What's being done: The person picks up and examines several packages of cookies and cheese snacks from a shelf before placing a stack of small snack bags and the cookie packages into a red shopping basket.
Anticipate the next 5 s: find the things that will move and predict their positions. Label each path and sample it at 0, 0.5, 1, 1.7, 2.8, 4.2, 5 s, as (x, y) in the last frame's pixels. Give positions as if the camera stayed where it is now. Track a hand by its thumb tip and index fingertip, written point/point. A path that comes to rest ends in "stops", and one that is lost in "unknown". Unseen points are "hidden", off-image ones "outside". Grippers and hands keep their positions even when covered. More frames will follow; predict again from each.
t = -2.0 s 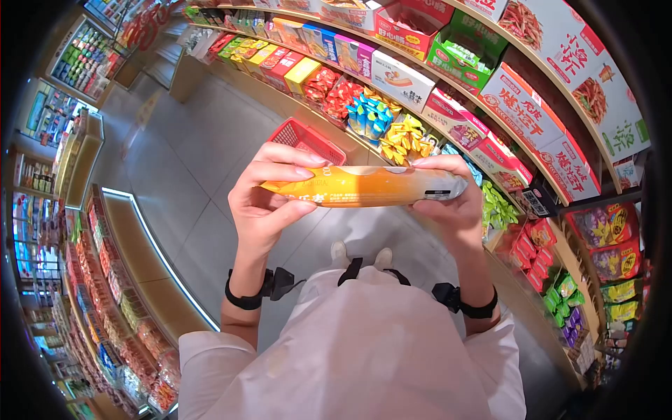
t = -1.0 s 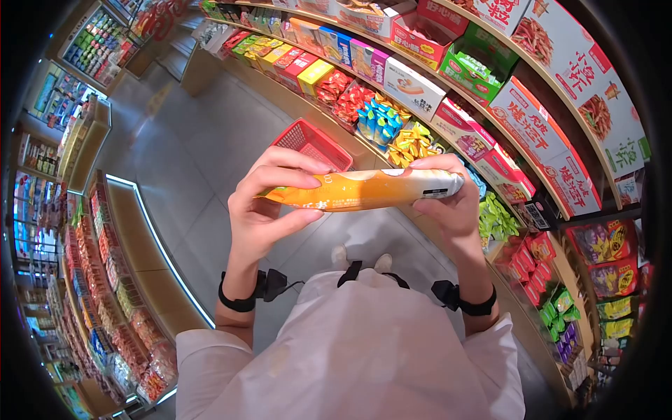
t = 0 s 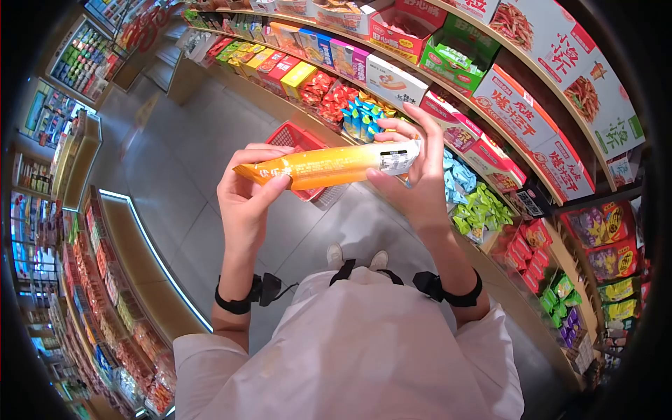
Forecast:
orange cookie package: (328, 166) (335, 172) (341, 180) (340, 176) (333, 181) (330, 189) (335, 182)
left hand: (285, 177)/(276, 157) (293, 194)/(282, 172) (297, 201)/(287, 177) (298, 196)/(289, 172) (295, 200)/(285, 175) (284, 206)/(274, 180) (293, 200)/(283, 176)
right hand: (365, 173)/(405, 107) (372, 183)/(404, 108) (379, 195)/(404, 112) (371, 183)/(400, 112) (372, 198)/(393, 118) (372, 203)/(381, 164) (370, 202)/(384, 143)

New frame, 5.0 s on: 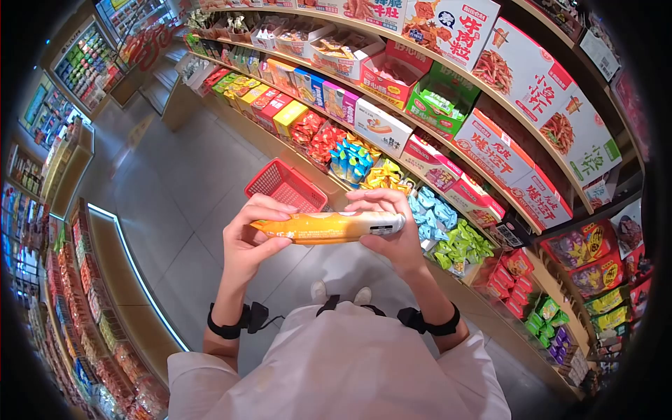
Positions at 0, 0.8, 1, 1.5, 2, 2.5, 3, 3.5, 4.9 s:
orange cookie package: (328, 227) (325, 235) (324, 239) (325, 241) (328, 246) (325, 242) (321, 248) (322, 247) (338, 223)
left hand: (290, 241)/(283, 220) (284, 246)/(277, 224) (281, 253)/(274, 230) (283, 255)/(275, 232) (285, 262)/(278, 240) (284, 256)/(277, 236) (278, 261)/(271, 240) (279, 265)/(273, 242) (341, 219)/(344, 220)
right hand: (357, 244)/(370, 193) (360, 251)/(365, 221) (358, 256)/(372, 222) (361, 259)/(380, 220) (364, 269)/(383, 216) (358, 260)/(374, 192) (360, 266)/(366, 241) (362, 267)/(372, 245) (350, 244)/(352, 234)

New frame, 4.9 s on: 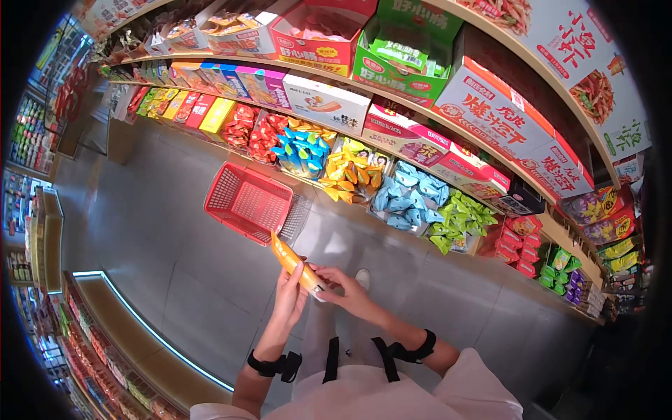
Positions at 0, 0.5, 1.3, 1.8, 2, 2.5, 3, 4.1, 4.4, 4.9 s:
orange cookie package: (297, 267) (310, 247) (324, 223) (309, 226) (292, 220) (252, 208) (235, 215) (236, 221) (234, 218) (229, 215)
orange cookie package: hidden hidden (338, 208) (313, 200) (290, 193) (282, 225) (285, 228) (280, 228) stops
left hand: (299, 262)/(304, 258) (317, 245)/(317, 244) (347, 245)/(325, 212) (316, 236)/(304, 213) (299, 226)/(283, 207) (279, 227)/(262, 209) (244, 225)/(248, 219) (239, 241)/(245, 220) (235, 235)/(240, 217) (241, 229)/(226, 212)
right hand: (320, 290)/(318, 274) (373, 188)/(383, 174) (326, 210)/(344, 199) (329, 212)/(324, 207) (318, 232)/(317, 224) (307, 255)/(304, 232) (318, 240)/(317, 220) (326, 225)/(329, 219) (321, 227)/(319, 216) (310, 229)/(303, 215)

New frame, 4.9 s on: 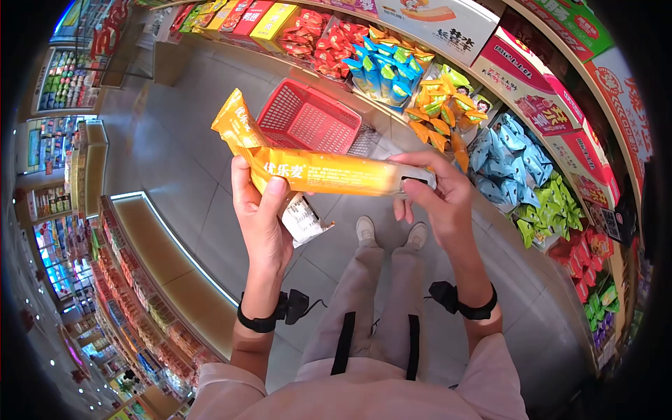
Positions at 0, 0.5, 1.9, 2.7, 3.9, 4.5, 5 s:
orange cookie package: (257, 145) (380, 172) (315, 186) (292, 192) (211, 200) (168, 214) (173, 203)
orange cookie package: (341, 174) (374, 189) (305, 191) (272, 197) (198, 220) (176, 241) (177, 230)
blue cheese biscuit package: hidden hidden hidden (331, 127) (281, 203) (242, 217) (244, 206)
left hand: (274, 173)/(256, 137) (393, 205)/(387, 189) (315, 191)/(316, 173) (287, 192)/(291, 167) (211, 215)/(200, 174) (193, 235)/(178, 189) (184, 219)/(174, 181)
right hand: (401, 188)/(392, 162) (379, 228)/(391, 220) (393, 97)/(402, 88) (359, 89)/(346, 74) (284, 216)/(267, 179) (305, 228)/(310, 198) (306, 229)/(284, 195)

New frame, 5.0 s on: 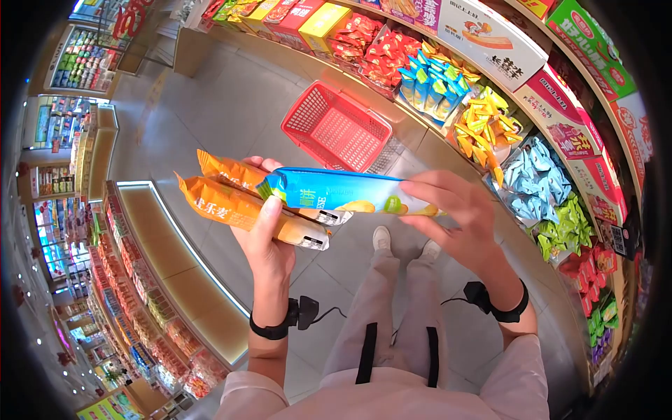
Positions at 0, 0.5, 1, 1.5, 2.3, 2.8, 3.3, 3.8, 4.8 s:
orange cookie package: (252, 181) (263, 171) (273, 165) (282, 159) (245, 175) (241, 177) (244, 174) (291, 157) (353, 166)
orange cookie package: (252, 214) (261, 203) (273, 198) (284, 193) (249, 215) (242, 215) (246, 210) (286, 189) (327, 191)
blue cheese biscuit package: (352, 193) (361, 181) (365, 179) (386, 181) (377, 195) (382, 195) (382, 192) (387, 190) (407, 148)
right hand: (406, 223)/(402, 186) (412, 202)/(423, 165) (415, 199)/(424, 165) (431, 194)/(428, 188) (429, 218)/(446, 174) (436, 215)/(453, 185) (438, 214)/(452, 184) (431, 213)/(406, 196) (442, 194)/(429, 157)

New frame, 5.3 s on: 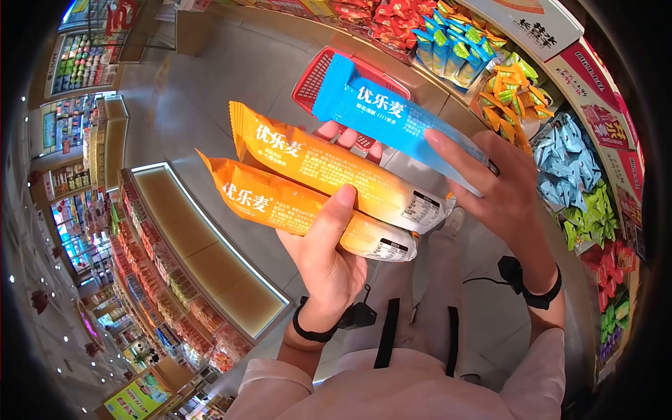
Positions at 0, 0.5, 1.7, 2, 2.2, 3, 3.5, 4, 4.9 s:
orange cookie package: (338, 173) (341, 166) (335, 165) (326, 170) (319, 172) (321, 204) (340, 203) (358, 197) (351, 187)
orange cookie package: (307, 211) (309, 206) (307, 203) (300, 209) (296, 212) (284, 232) (337, 239) (335, 198) (317, 170)
blue cheese biscuit package: (404, 126) (404, 125) (405, 134) (406, 135) (408, 140) (421, 155) (435, 160) (425, 160) (419, 163)
left hand: (346, 188)/(303, 126) (356, 186)/(300, 128) (350, 180)/(300, 133) (351, 194)/(305, 136) (350, 200)/(305, 139) (318, 238)/(298, 146) (297, 210)/(333, 158) (312, 186)/(357, 154) (307, 187)/(354, 152)
right hand: (462, 176)/(432, 138) (455, 179)/(425, 137) (457, 175)/(434, 153) (454, 184)/(433, 157) (451, 189)/(434, 162) (444, 208)/(450, 169) (485, 178)/(449, 222) (472, 179)/(419, 149) (465, 182)/(415, 161)

